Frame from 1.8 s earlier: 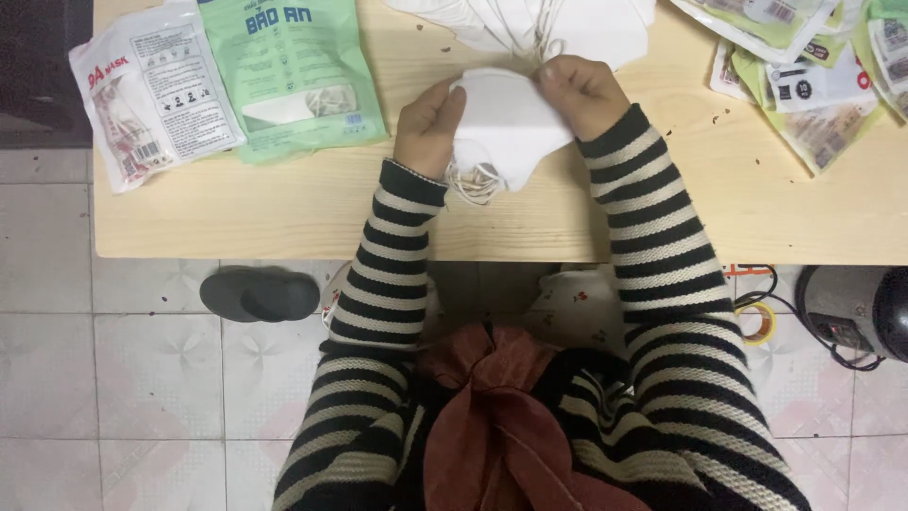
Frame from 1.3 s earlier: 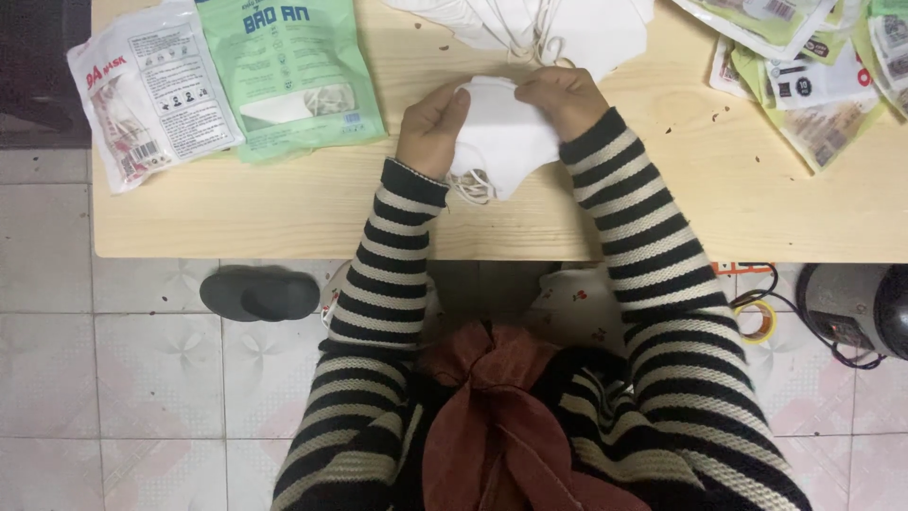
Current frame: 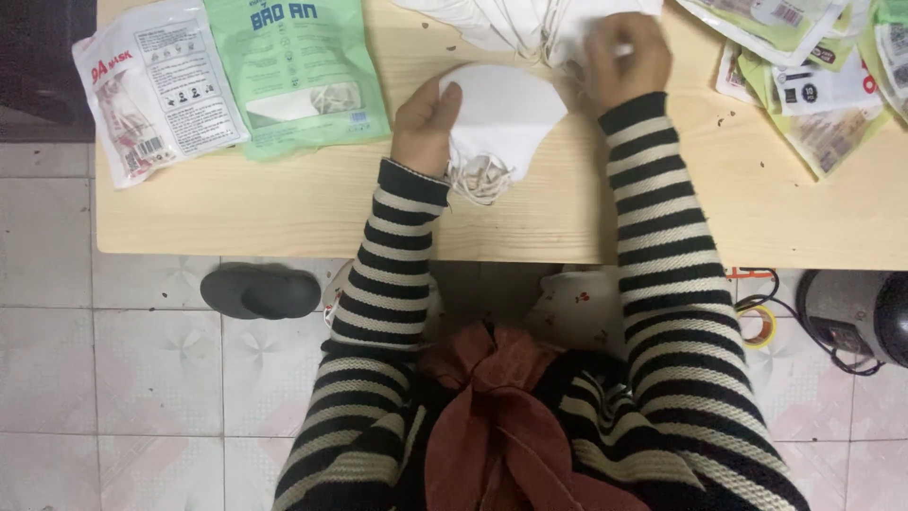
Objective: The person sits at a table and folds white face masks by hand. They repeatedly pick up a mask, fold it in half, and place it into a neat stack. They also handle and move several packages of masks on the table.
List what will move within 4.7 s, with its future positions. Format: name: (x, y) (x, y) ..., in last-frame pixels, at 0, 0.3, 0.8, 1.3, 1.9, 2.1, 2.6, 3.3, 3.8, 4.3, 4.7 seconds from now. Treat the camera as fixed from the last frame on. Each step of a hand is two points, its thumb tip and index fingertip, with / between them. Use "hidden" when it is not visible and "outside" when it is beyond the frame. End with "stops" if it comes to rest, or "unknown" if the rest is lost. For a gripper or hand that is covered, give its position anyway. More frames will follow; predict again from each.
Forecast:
stack of white face masks: (499, 125) (493, 124) (482, 118) (495, 130) (495, 120) (490, 121) (485, 120) (494, 127) (501, 126) (495, 131) (495, 145)
stack of white face masks: hidden hidden hidden hidden hidden hidden hidden hidden (593, 27) (577, 44) (515, 109)
white face mask: hidden (605, 34) (582, 53) (506, 113) hidden hidden hidden hidden hidden hidden hidden
white face mask: hidden hidden hidden hidden (597, 28) (587, 32) (589, 31) (502, 110) hidden hidden hidden
left hand: (456, 87)/(469, 69) (448, 84)/(462, 71) (436, 80)/(444, 59) (462, 91)/(471, 66) (447, 86)/(457, 64) (445, 84)/(453, 61) (438, 82)/(443, 61) (456, 85)/(466, 66) (458, 98)/(459, 59) (459, 102)/(474, 84) (477, 88)/(486, 79)
right hand: (598, 24)/(600, 34) (601, 57)/(654, 12) (612, 25)/(627, 28) (524, 83)/(540, 85) (608, 35)/outside (617, 40)/(640, 17) outside/(658, 6) (533, 71)/(550, 77) (587, 51)/(641, 1) (627, 14)/(635, 15) (542, 76)/(553, 83)

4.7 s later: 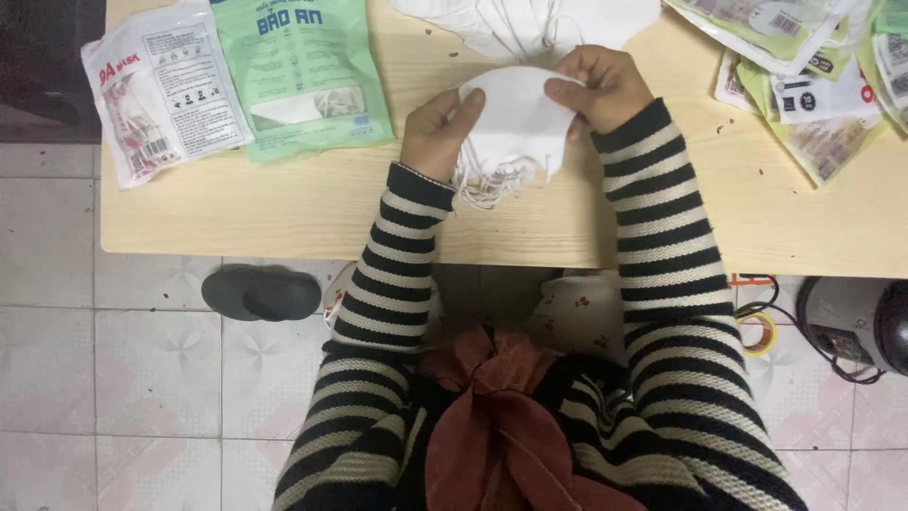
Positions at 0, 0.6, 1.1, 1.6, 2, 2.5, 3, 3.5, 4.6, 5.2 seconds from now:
stack of white face masks: (497, 149) (481, 157) (531, 78) (573, 51) (570, 55) (570, 55) hidden hidden hidden hidden
stack of white face masks: (516, 114) (448, 84) (427, 75) (474, 111) (480, 117) (473, 111) (472, 118) (494, 120) (475, 112) (496, 122)
white face mask: hidden hidden hidden hidden hidden (588, 43) (513, 107) (501, 120) hidden hidden
white face mask: hidden hidden hidden hidden hidden hidden hidden hidden (557, 66) (503, 118)
left hand: (479, 93)/(488, 84) (397, 78)/(393, 58) (380, 76)/(395, 63) (441, 89)/(454, 75) (449, 92)/(464, 85) (445, 90)/(457, 79) (444, 87)/(461, 83) (453, 91)/(469, 85) (443, 89)/(459, 77) (460, 93)/(471, 80)
right hand: (543, 82)/(555, 88) (487, 111)/(509, 77) (543, 83)/(567, 29) (609, 51)/(614, 24) (600, 54)/outside (637, 22)/(638, 30) (539, 72)/(543, 73) (519, 80)/(526, 90) (586, 33)/(601, 34) (518, 84)/(535, 86)

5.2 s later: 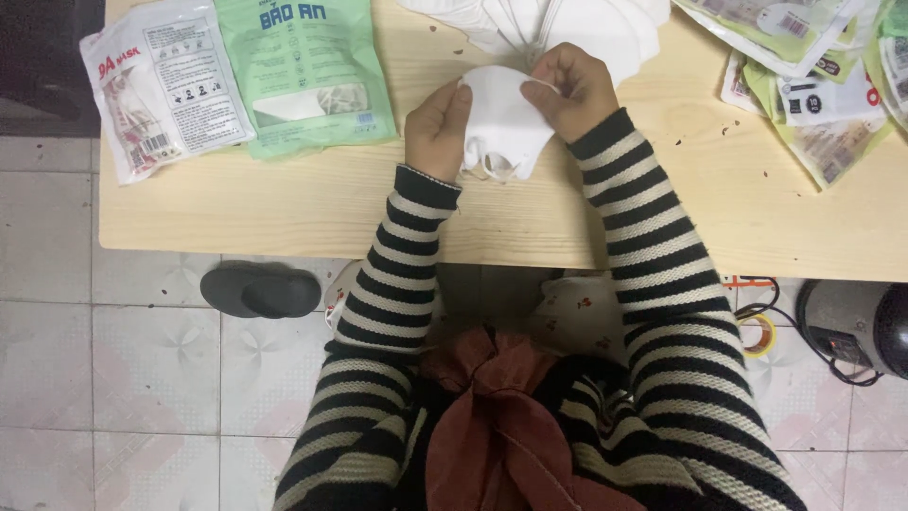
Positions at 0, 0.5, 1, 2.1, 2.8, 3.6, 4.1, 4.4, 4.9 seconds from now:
stack of white face masks: (499, 121) (504, 120) (498, 121) (501, 116) (499, 118) (497, 111) (503, 115) (480, 110) (506, 121)
white face mask: hidden hidden hidden hidden (586, 46) (525, 100) (514, 109) (562, 84) (511, 115)
left hand: (464, 91)/(474, 78) (465, 93)/(477, 82) (465, 97)/(472, 80) (463, 94)/(474, 76) (460, 94)/(470, 75) (449, 85)/(458, 67) (457, 88)/(469, 76) (442, 85)/(454, 68) (473, 99)/(473, 78)
right hand: (523, 82)/(540, 84) (591, 50)/(630, 17) (610, 61)/(631, 45) (566, 52)/(575, 60) (625, 46)/(626, 44) (550, 65)/(561, 65) (535, 78)/(547, 74) (589, 49)/(599, 40) (532, 73)/(542, 69)

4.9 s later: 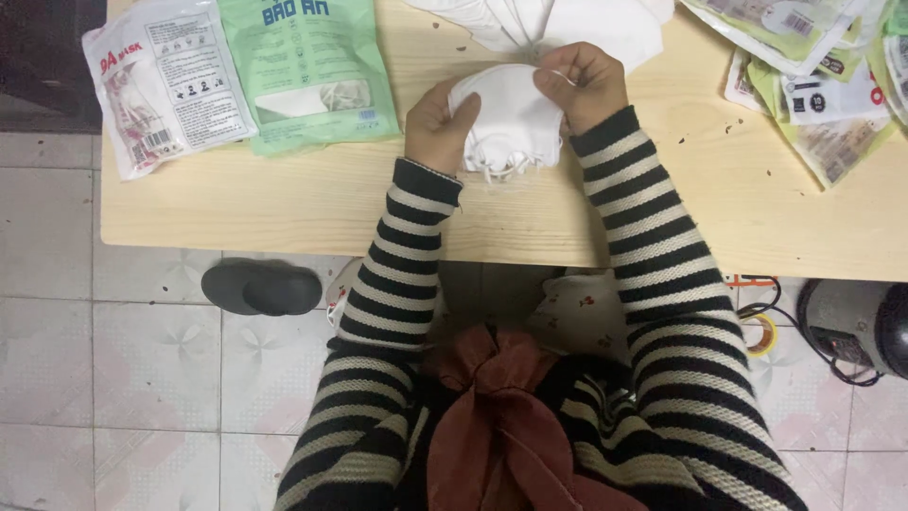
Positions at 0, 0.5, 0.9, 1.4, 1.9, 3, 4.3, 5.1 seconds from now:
white face mask: hidden (591, 40) (588, 52) (514, 112) hidden hidden hidden hidden
left hand: (476, 97)/(475, 75) (469, 107)/(479, 71) (465, 97)/(468, 74) (472, 100)/(471, 74) (477, 103)/(476, 73) (469, 93)/(469, 73) (484, 102)/(448, 56) (469, 95)/(466, 69)
right hand: (535, 71)/(545, 67) (604, 61)/(641, 19) (625, 24)/(639, 30) (538, 82)/(541, 83) (607, 58)/(664, 14) (565, 65)/(578, 69) (549, 69)/(556, 67) (522, 121)/(532, 58)

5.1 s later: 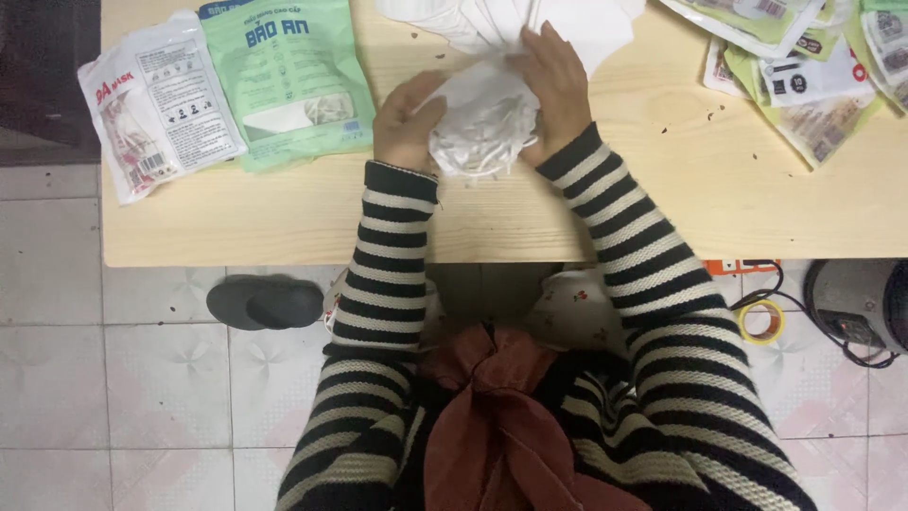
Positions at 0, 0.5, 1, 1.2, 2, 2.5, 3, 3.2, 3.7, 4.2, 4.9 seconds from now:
stack of white face masks: (482, 121) (478, 122) (488, 107) (491, 118) (479, 123) (474, 108) (457, 144) stops
left hand: (445, 100)/(439, 76) (405, 65)/(444, 94) (412, 66)/(468, 78) (423, 61)/(461, 75) (461, 120)/(449, 84) (429, 87)/(410, 53) (406, 70)/(445, 119) (412, 69)/(433, 130) (410, 69)/(441, 119) (415, 72)/(453, 118) (415, 71)/(463, 109)
right hand: (497, 122)/(503, 61) (486, 130)/(493, 94) (492, 112)/(485, 91) (487, 116)/(496, 113) (530, 77)/(540, 39) (478, 118)/(494, 98) (477, 151)/(467, 135) (471, 155)/(469, 140) (486, 139)/(464, 133) (481, 138)/(471, 105) (471, 149)/(469, 104)

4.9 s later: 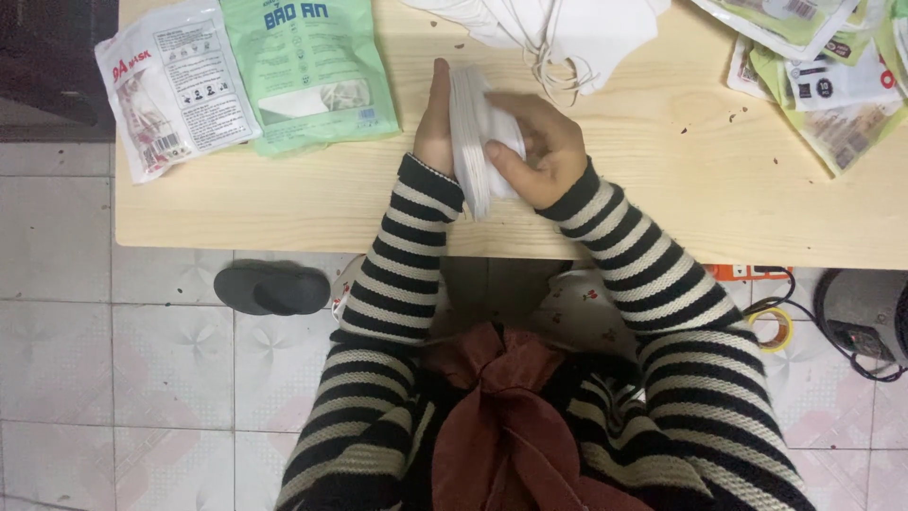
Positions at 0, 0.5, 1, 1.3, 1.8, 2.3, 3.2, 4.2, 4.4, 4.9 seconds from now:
stack of white face masks: (480, 138) (481, 138) (482, 139) (483, 138) (482, 136) (483, 134) (484, 131) (484, 132) (484, 131) (459, 125)
left hand: (438, 62)/(485, 103) (435, 62)/(491, 101) (438, 59)/(483, 103) (440, 60)/(476, 102) (437, 58)/(485, 90) (438, 60)/(489, 86) (436, 60)/(489, 81) (434, 59)/(482, 90) (436, 58)/(468, 93) (432, 59)/(483, 80)
right hand: (491, 144)/(491, 98) (484, 150)/(483, 121) (495, 141)/(481, 120) (487, 149)/(484, 117) (490, 143)/(482, 118) (494, 135)/(487, 108) (497, 132)/(489, 90) (495, 135)/(485, 96) (490, 143)/(479, 110) (614, 29)/outside

